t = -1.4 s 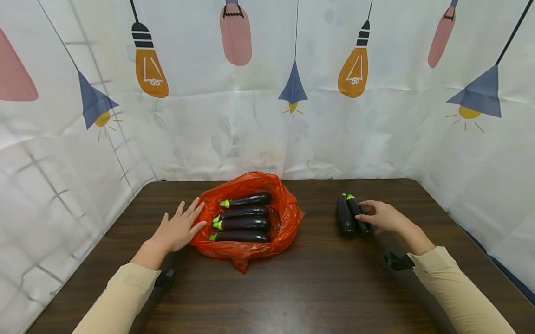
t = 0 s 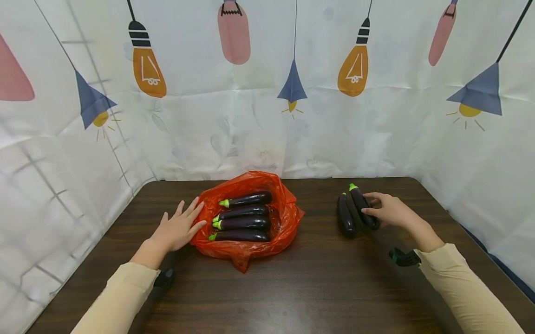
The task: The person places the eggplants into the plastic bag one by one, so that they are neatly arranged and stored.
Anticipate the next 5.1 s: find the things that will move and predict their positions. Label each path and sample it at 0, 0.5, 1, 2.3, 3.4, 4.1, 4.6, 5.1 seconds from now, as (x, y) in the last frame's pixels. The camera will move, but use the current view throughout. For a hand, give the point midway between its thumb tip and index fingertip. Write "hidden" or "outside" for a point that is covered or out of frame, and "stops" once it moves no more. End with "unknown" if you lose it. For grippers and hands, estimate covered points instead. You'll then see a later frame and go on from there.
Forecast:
dark purple eggplant with a large green cap: (364, 207) (353, 197) (336, 191) (293, 185) (249, 187) (244, 195) stops
right hand: (356, 204) (347, 195) (330, 190) (290, 185) (250, 190) (245, 195) stops

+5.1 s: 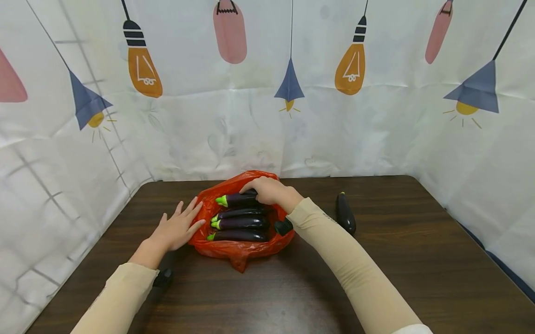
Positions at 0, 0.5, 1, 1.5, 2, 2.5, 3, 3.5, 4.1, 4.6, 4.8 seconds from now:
right hand: (240, 195) (238, 197) (239, 196) (240, 196) (241, 196) (241, 194) (241, 192) (247, 192) (262, 191) (295, 194) (308, 196)

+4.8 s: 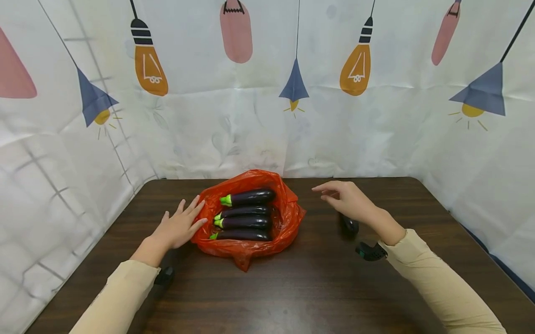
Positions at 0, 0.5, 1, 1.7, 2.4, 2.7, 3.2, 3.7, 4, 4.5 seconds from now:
dark purple eggplant with a small green stem: (349, 222) (349, 222) (349, 222) (348, 214) (348, 214) (348, 211) (345, 205) (338, 200) (334, 199) (318, 197)
right hand: (312, 196) (332, 197) (343, 204) (341, 209) (340, 208) (341, 205) (338, 202) (333, 198) (328, 196) (314, 195)

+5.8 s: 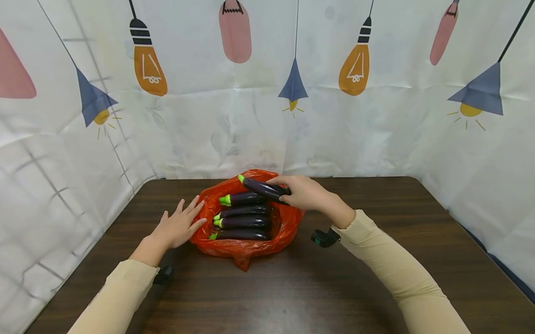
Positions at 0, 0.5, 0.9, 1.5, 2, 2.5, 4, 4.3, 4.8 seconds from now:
dark purple eggplant with a small green stem: (266, 189) (255, 189) (250, 188) (243, 197) (240, 203) (242, 206) (242, 211) stops
right hand: (265, 193) (257, 189) (252, 188) (244, 195) (242, 201) (241, 204) stops

